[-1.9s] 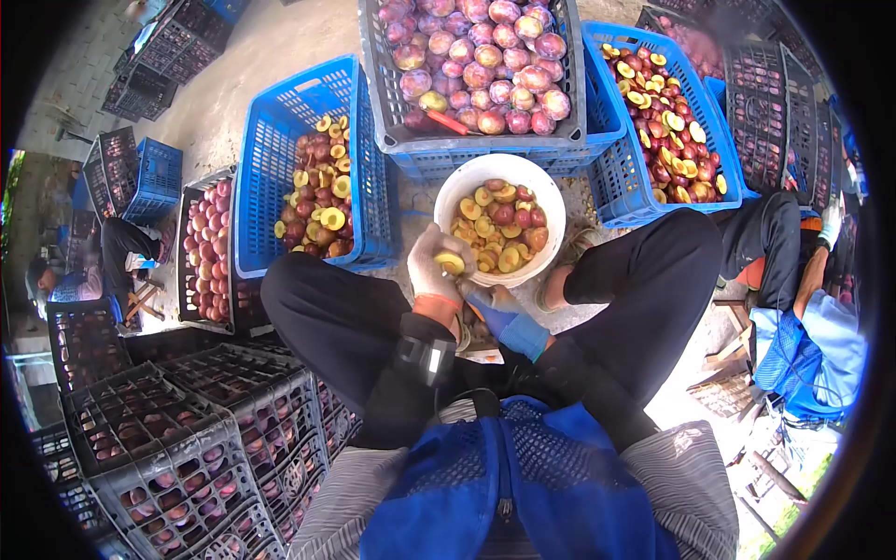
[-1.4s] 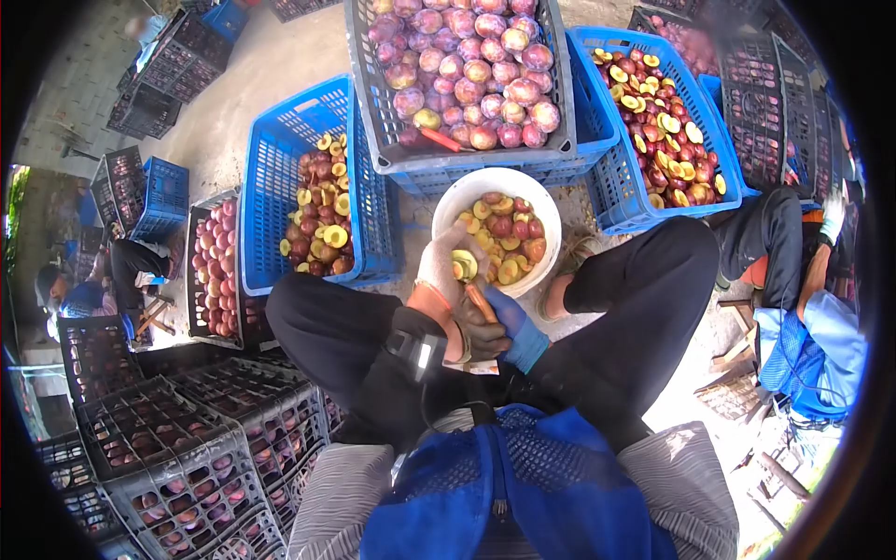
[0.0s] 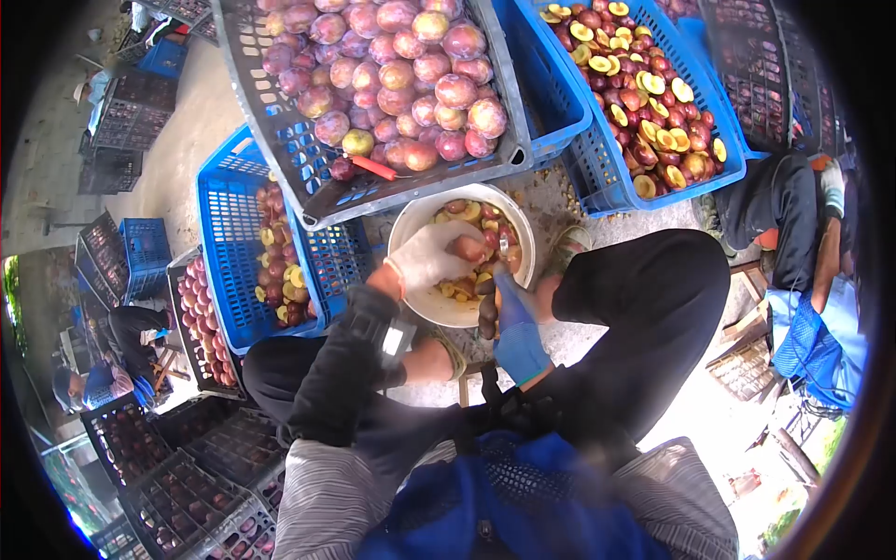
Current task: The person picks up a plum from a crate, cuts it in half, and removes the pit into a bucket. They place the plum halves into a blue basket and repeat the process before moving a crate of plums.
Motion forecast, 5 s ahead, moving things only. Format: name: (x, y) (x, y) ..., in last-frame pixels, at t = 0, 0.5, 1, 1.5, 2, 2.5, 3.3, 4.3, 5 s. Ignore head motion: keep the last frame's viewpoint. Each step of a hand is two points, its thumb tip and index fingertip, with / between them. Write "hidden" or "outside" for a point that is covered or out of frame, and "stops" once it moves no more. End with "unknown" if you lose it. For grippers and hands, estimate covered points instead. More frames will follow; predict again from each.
orange-handled pitting tool: (500, 277) (420, 336) (413, 349) (425, 359) (434, 374) (428, 369) (483, 288) (416, 339) (423, 347)
plum half: (472, 248) (397, 323) (396, 329) (398, 333) (402, 338) (409, 329) hidden hidden hidden
left hand: (467, 267)/(475, 246) (367, 307)/(398, 297) (352, 301)/(389, 310) (353, 304)/(385, 314) (367, 310)/(399, 318) (364, 292)/(400, 311) (444, 263)/(446, 259) (374, 299)/(390, 296) (381, 303)/(397, 310)
right hand: (502, 269)/(482, 291) (412, 350)/(425, 336) (409, 362)/(427, 349) (416, 358)/(431, 357) (424, 362)/(434, 386) (430, 347)/(428, 392) (490, 275)/(468, 304) (417, 353)/(432, 344) (419, 348)/(432, 353)

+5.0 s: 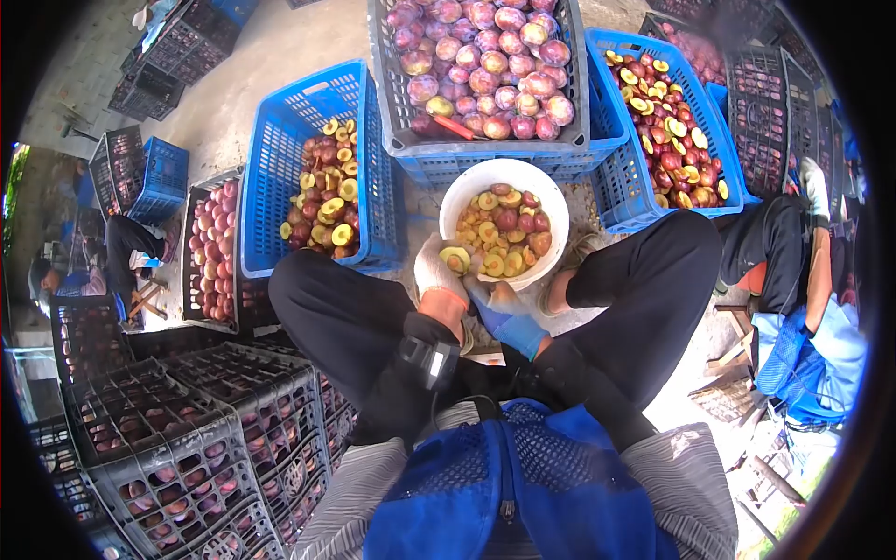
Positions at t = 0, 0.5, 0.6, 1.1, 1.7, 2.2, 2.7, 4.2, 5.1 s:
orange-handled pitting tool: (466, 286) (472, 294) (471, 293) (512, 238) (551, 232) (548, 234) (482, 259) (480, 297) (513, 225)
plum half: (454, 260) (455, 261) (457, 263) (454, 208) hidden hidden hidden hidden hidden
plum half: hidden hidden hidden hidden hidden hidden (468, 233) (469, 257) (496, 223)
left hand: (438, 235)/(453, 243) (441, 233)/(455, 249) (445, 232)/(459, 249) (425, 174)/(453, 191) (493, 222)/(485, 218) (511, 228)/(502, 223) (449, 218)/(471, 213) (461, 218)/(474, 243) (475, 197)/(498, 207)
right hand: (467, 281)/(470, 297) (470, 283)/(468, 307) (469, 285)/(469, 312) (525, 231)/(506, 258) (563, 226)/(534, 243) (555, 228)/(530, 249) (487, 262)/(493, 275) (481, 279)/(475, 317) (497, 224)/(499, 230)

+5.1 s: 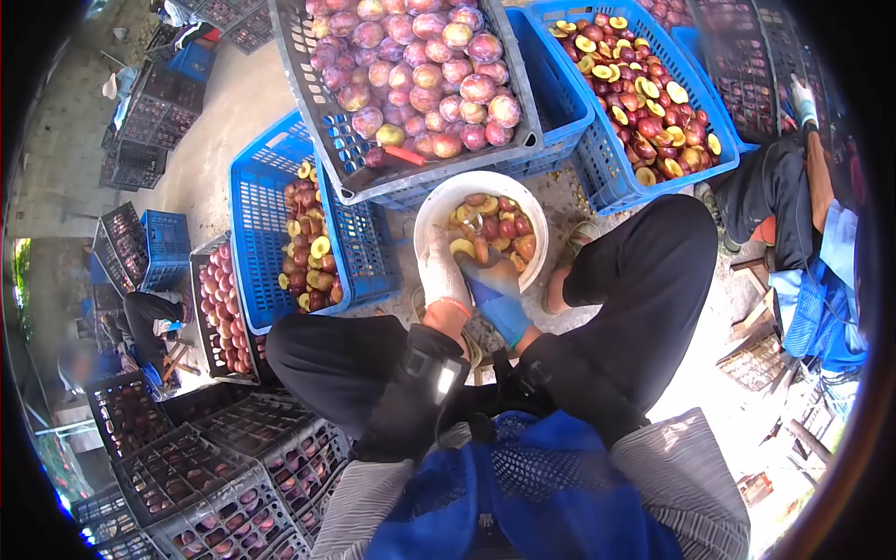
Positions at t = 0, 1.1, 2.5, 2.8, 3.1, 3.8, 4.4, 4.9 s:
orange-handled pitting tool: (480, 246) (515, 241) (486, 254) (462, 282) (447, 294) (452, 302) (459, 317) (457, 339)
plum half: hidden hidden (478, 231) (450, 262) (430, 277) (437, 281) (442, 289) (433, 302)
left hand: (432, 230)/(460, 232) (477, 214)/(463, 210) (460, 232)/(471, 221) (426, 245)/(439, 233) (412, 254)/(425, 258) (419, 260)/(432, 265) (421, 261)/(438, 270) (413, 266)/(433, 291)
right hand: (461, 251)/(469, 253) (504, 247)/(496, 264) (480, 262)/(488, 270) (455, 295)/(469, 291) (447, 309)/(462, 301) (447, 316)/(457, 301) (454, 314)/(451, 323) (448, 320)/(454, 348)

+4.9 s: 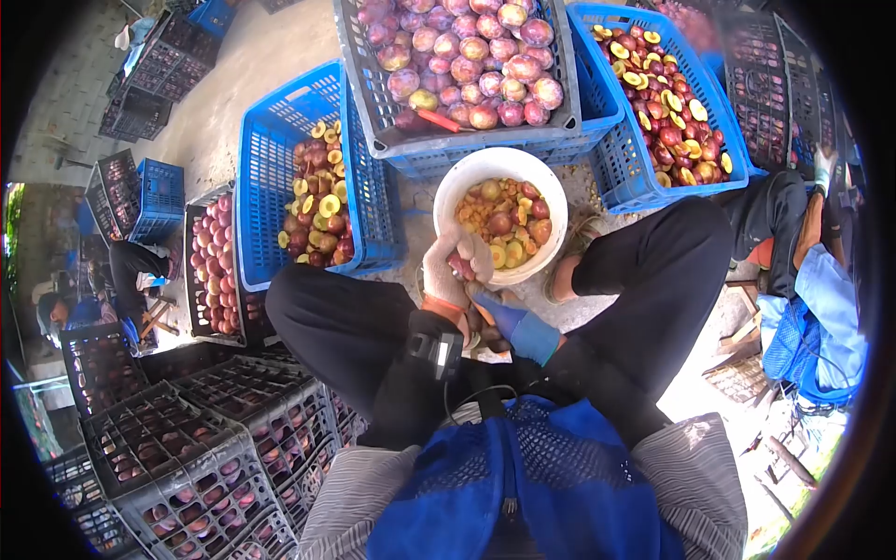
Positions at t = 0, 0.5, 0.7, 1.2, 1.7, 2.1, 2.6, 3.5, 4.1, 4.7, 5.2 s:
orange-handled pitting tool: (479, 307) (494, 263) (493, 261) (541, 230) (548, 227) (477, 260) (471, 270) (477, 301) (547, 230) (559, 228) (471, 267)
plum half: (461, 265) (443, 237) (362, 230) hidden hidden hidden hidden hidden hidden hidden hidden
plum half: hidden hidden hidden hidden (508, 181) (475, 222) (453, 251) (459, 265) hidden hidden hidden
left hand: (445, 225)/(461, 254) (406, 205)/(440, 219) (328, 202)/(358, 213) (509, 191)/(487, 183) (504, 170)/(510, 175) (450, 213)/(474, 200) (435, 224)/(453, 228) (451, 226)/(463, 251) (333, 191)/(322, 197) (512, 219)/(498, 218) (421, 217)/(459, 223)
right hand: (473, 286)/(474, 317) (496, 248)/(484, 284) (499, 248)/(483, 282) (549, 223)/(521, 249) (556, 218)/(530, 241) (476, 266)/(479, 265) (471, 275)/(483, 276) (474, 289)/(472, 318) (556, 218)/(527, 244) (569, 210)/(539, 235) (467, 276)/(473, 284)

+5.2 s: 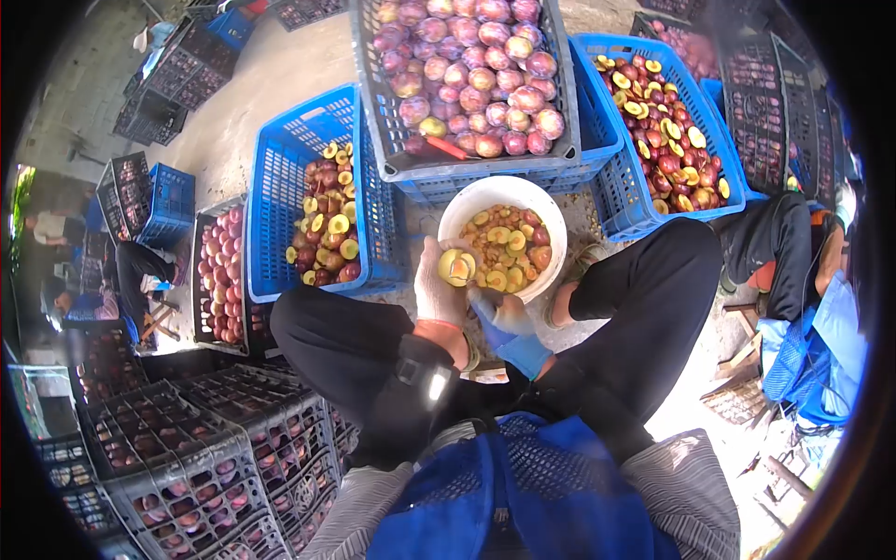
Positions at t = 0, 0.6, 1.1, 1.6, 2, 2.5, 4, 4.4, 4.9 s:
orange-handled pitting tool: (472, 288) (465, 301) (464, 323) (467, 321) (474, 324) (536, 255) (465, 289) (466, 297) (469, 311)
plum half: (456, 266) (449, 278) (447, 290) (454, 292) (457, 284) (368, 247) hidden hidden hidden
left hand: (426, 239)/(462, 246) (412, 244)/(444, 257) (418, 254)/(439, 269) (433, 255)/(452, 268) (438, 244)/(455, 268) (337, 209)/(364, 224) (414, 236)/(447, 248) (417, 240)/(450, 259) (426, 251)/(446, 258)
right hand: (468, 297)/(473, 305) (461, 307)/(471, 301) (459, 313)/(470, 346) (460, 317)/(467, 339) (472, 306)/(468, 340) (544, 243)/(520, 269) (468, 297)/(475, 300) (466, 300)/(473, 306) (464, 303)/(467, 318)

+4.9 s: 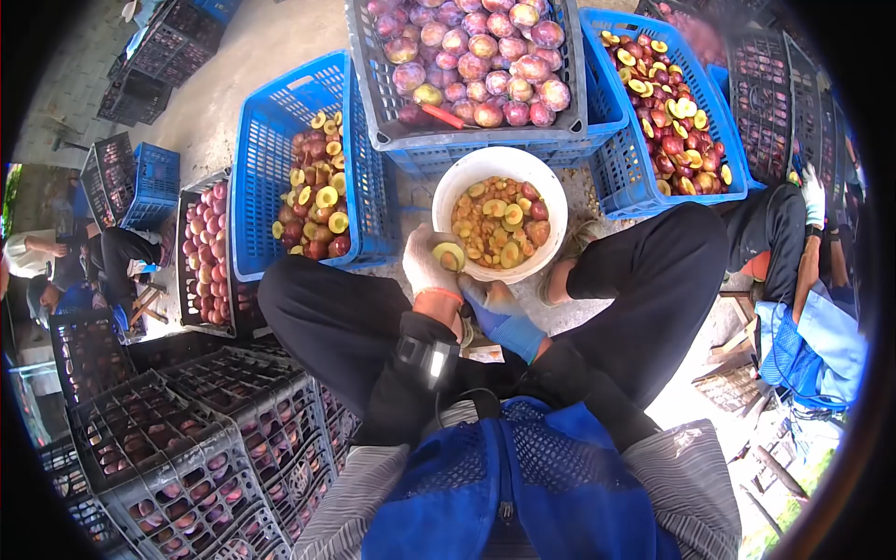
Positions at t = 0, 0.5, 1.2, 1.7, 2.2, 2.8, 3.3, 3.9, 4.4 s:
orange-handled pitting tool: (466, 288) (471, 302) (494, 260) (539, 242) (546, 231) (474, 276) (467, 276) (470, 285) (472, 303)
plum half: (448, 256) (452, 262) (404, 230) hidden hidden hidden hidden hidden hidden
plum half: hidden hidden hidden hidden (500, 204) (451, 236) (452, 251) (454, 258) (456, 261)
left hand: (422, 224)/(442, 233) (439, 218)/(452, 250) (353, 202)/(402, 211) (497, 210)/(491, 203) (500, 215)/(508, 203) (424, 208)/(454, 215) (432, 224)/(449, 229) (435, 225)/(454, 237) (445, 221)/(459, 246)
right hand: (461, 281)/(463, 295) (470, 285)/(466, 318) (498, 245)/(479, 273) (552, 231)/(520, 255) (542, 223)/(527, 244) (478, 274)/(482, 270) (467, 276)/(472, 287) (466, 282)/(467, 301) (463, 286)/(465, 311)

